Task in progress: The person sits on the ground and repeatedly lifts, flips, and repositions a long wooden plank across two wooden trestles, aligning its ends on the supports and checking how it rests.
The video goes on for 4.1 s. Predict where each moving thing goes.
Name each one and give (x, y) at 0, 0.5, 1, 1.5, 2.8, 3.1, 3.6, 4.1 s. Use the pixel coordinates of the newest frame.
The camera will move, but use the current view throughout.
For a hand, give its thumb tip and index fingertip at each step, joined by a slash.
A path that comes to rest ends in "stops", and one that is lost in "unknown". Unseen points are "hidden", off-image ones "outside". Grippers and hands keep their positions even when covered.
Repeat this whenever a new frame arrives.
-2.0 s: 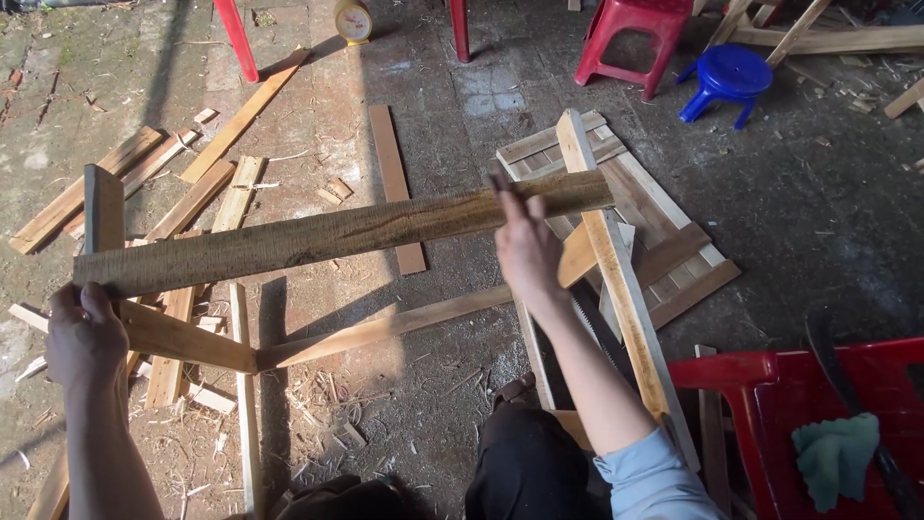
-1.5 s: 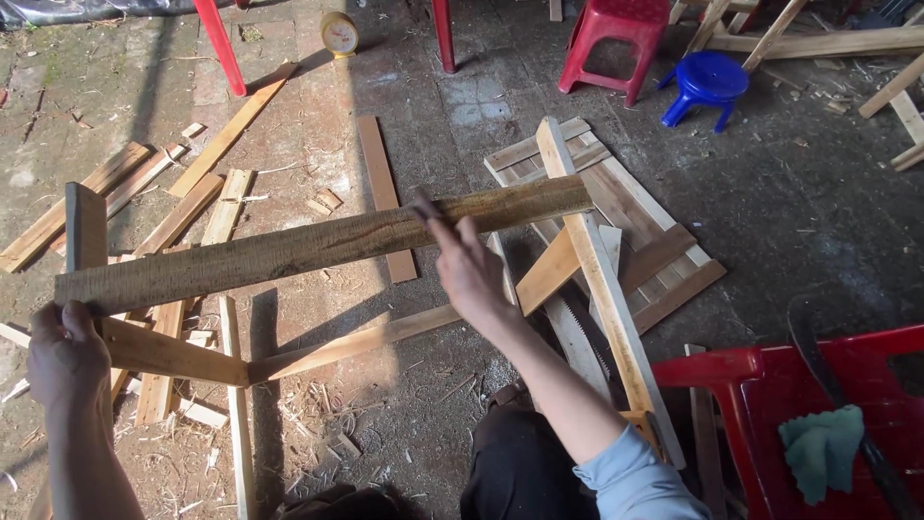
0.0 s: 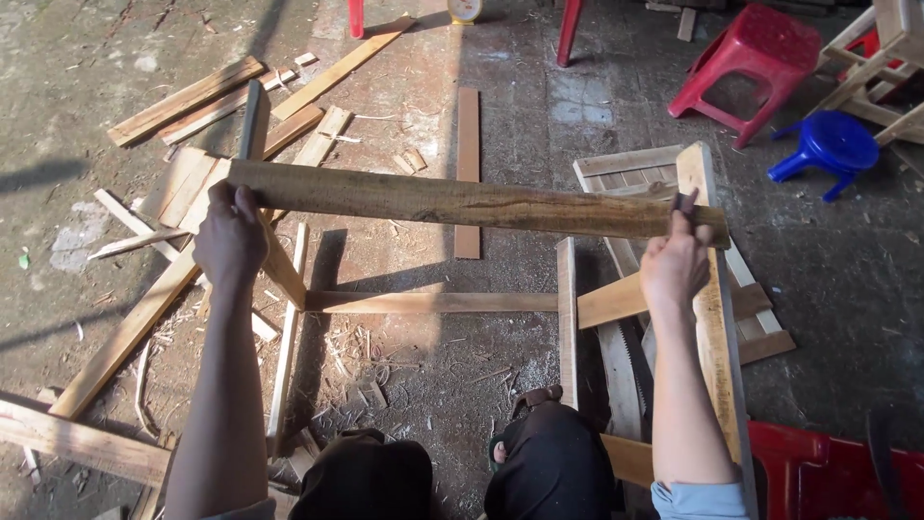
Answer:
long wooden plank: (476, 204) (485, 206) (484, 204) (483, 207) (462, 206) (451, 206) (464, 206) (468, 210)
small folded piece of dark sandpaper: (683, 204) (409, 174) (314, 174) (290, 171) (546, 183) (538, 184) (547, 185) (546, 190)
left hand: (242, 191)/(240, 198) (237, 192)/(234, 198) (233, 197)/(232, 193) (237, 194)/(234, 191) (222, 192)/(225, 198) (220, 195)/(191, 185) (634, 409)/(664, 430) outside/(593, 481)
right hand: (664, 243)/(672, 214) (423, 218)/(413, 188) (314, 225)/(310, 189) (302, 220)/(296, 189) (545, 226)/(549, 187) (530, 210)/(538, 196) (540, 203)/(548, 192) (533, 209)/(540, 198)

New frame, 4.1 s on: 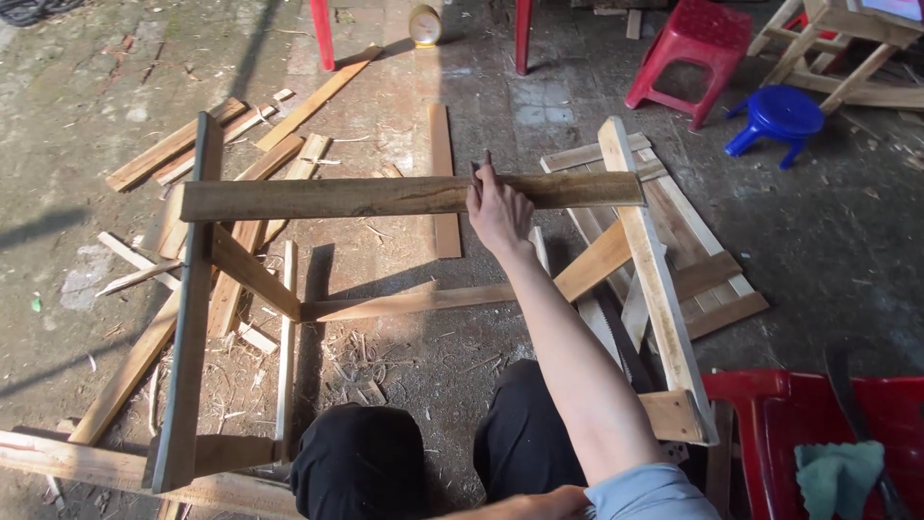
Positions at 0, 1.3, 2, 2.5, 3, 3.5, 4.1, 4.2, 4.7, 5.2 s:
small folded piece of dark sandpaper: (481, 169) (451, 166) (556, 171) (509, 185) (645, 221) (650, 187) (429, 185) (445, 183) (416, 198) (446, 184)
left hand: (535, 470)/(508, 392) (204, 203)/(192, 224) (189, 206)/(174, 230) (190, 206)/(176, 230) (195, 206)/(185, 231) (196, 203)/(181, 225) (194, 202)/(182, 225) (193, 202)/(183, 225) (196, 204)/(184, 224) (202, 205)/(187, 221)
right hand: (472, 187)/(478, 177) (451, 199)/(450, 176) (563, 201)/(561, 179) (524, 209)/(518, 187) (649, 235)/(639, 232) (659, 216)/(656, 199) (442, 208)/(438, 168) (464, 206)/(458, 169) (432, 221)/(426, 183) (429, 209)/(432, 192)

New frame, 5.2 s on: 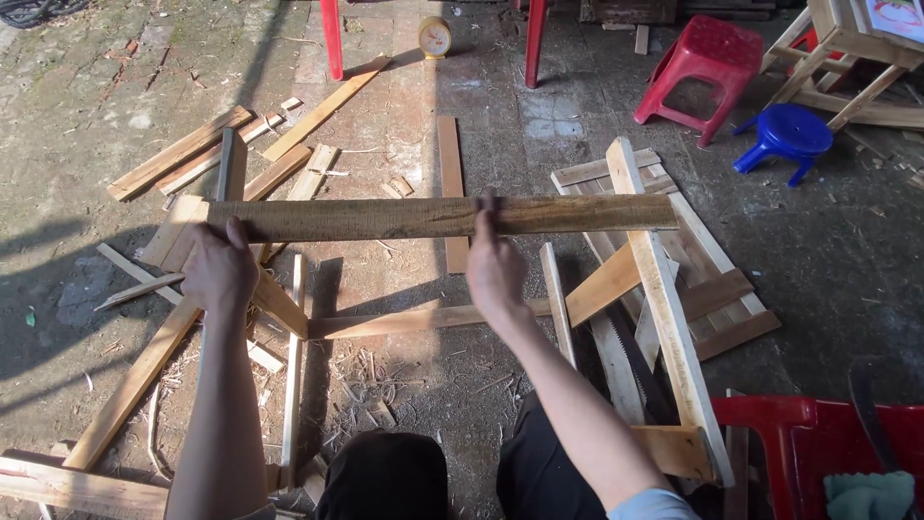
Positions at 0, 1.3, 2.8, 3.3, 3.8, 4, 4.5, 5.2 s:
long wooden plank: (442, 218) (464, 214) (442, 214) (434, 216) (430, 217) (430, 214) (436, 218) (440, 218)
small folded piece of dark sandpaper: (487, 205) (261, 215) (504, 195) (518, 203) (551, 203) (573, 199) (457, 214) (403, 209)
left hand: (232, 220)/(214, 236) (234, 225)/(235, 233) (241, 213)/(220, 237) (231, 214)/(212, 240) stops
right hand: (470, 230)/(471, 212) (282, 259)/(270, 219) (515, 226)/(509, 198) (541, 239)/(533, 201) (558, 237)/(560, 204) (580, 235)/(581, 200) (478, 240)/(468, 201) (423, 238)/(411, 204)

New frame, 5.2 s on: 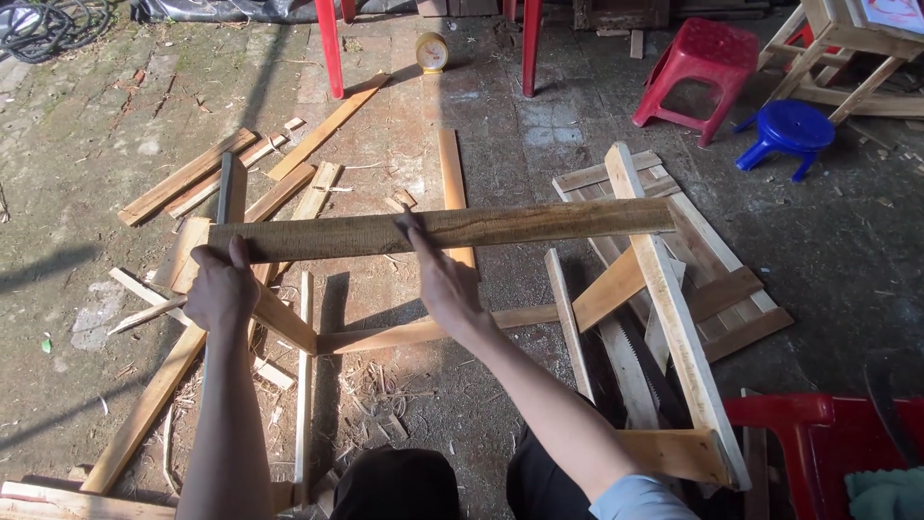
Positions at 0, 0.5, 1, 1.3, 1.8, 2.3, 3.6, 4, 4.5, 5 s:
long wooden plank: (443, 230) (447, 232) (446, 226) (452, 233) (465, 232) (457, 227) (447, 230) stops
small folded piece of dark sandpaper: (407, 222) (464, 213) (501, 205) (373, 222) (265, 232) (313, 223) (434, 223) (646, 208) (559, 208) (413, 227)
left hand: (236, 237)/(218, 260) (243, 236)/(226, 260) (239, 236)/(223, 261) (242, 242)/(230, 264) (235, 248)/(241, 262) (225, 242)/(232, 251) (225, 246)/(224, 257) stops
right hand: (428, 250)/(415, 218) (461, 241)/(460, 216) (493, 235)/(493, 209) (371, 261)/(372, 228) (272, 275)/(263, 240) (330, 265)/(320, 228) (444, 252)/(432, 224) (635, 245)/(639, 218) (566, 228)/(565, 205) (423, 256)/(418, 233)

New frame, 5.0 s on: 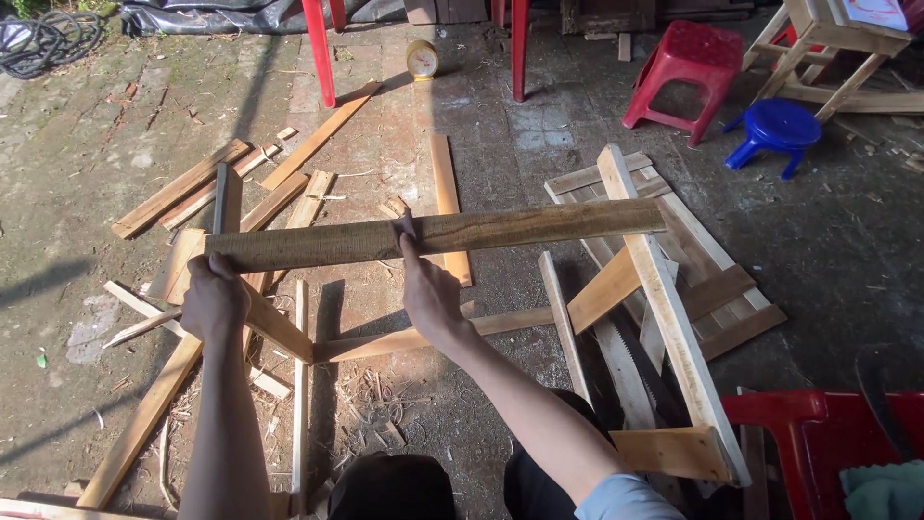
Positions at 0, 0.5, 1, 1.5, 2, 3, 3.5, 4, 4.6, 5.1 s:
small folded piece of dark sandpaper: (403, 228) (478, 209) (271, 238) (307, 236) (556, 216) (689, 189) (691, 190) (697, 196) stops
left hand: (213, 254)/(215, 267) (213, 250)/(217, 262) (216, 254)/(223, 265) (222, 254)/(227, 264) (214, 255)/(220, 267) (221, 273)/(203, 259) (237, 276)/(199, 263) (256, 276)/(200, 267) (241, 267)/(202, 255) (256, 284)/(211, 242)
right hand: (414, 257)/(408, 234) (469, 239)/(472, 217) (286, 282)/(271, 240) (310, 270)/(307, 239) (566, 247)/(561, 225) (661, 213)/(659, 204) (661, 221)/(662, 204) (665, 226)/(665, 208) (665, 227)/(664, 221) (663, 218)/(667, 216)

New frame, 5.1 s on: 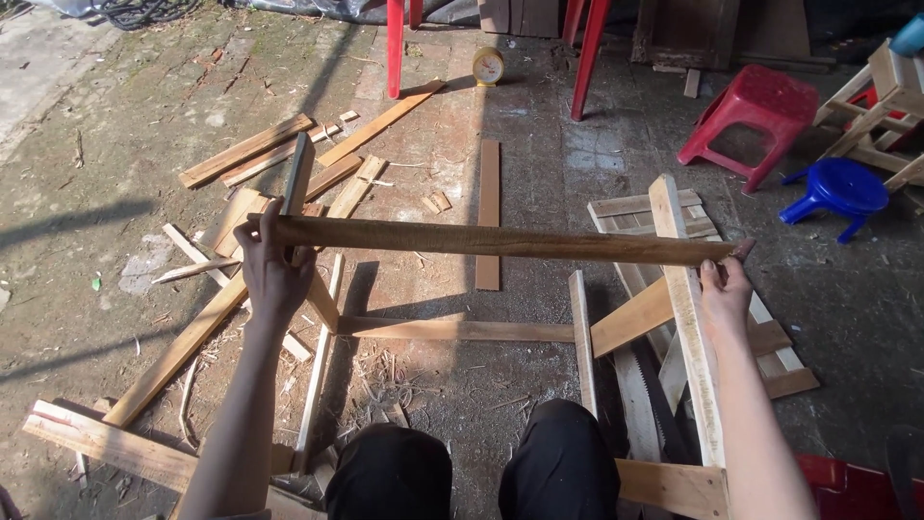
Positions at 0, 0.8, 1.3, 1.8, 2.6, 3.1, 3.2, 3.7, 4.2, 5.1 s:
long wooden plank: (491, 241) (483, 244) (485, 237) (472, 240) (466, 237) (463, 236) (465, 240) (486, 242) stops
small folded piece of dark sandpaper: (742, 250) (450, 170) (418, 197) (502, 199) (505, 191) (718, 232) (718, 237) (467, 205) (394, 203) (441, 209)
right hand: (707, 261)/(712, 259) (476, 213)/(478, 162) (427, 239)/(418, 197) (500, 242)/(505, 191) (499, 229)/(517, 175) (692, 272)/(721, 226) (687, 269)/(711, 231) (477, 243)/(483, 193) (391, 239)/(402, 185) (448, 250)/(449, 205)

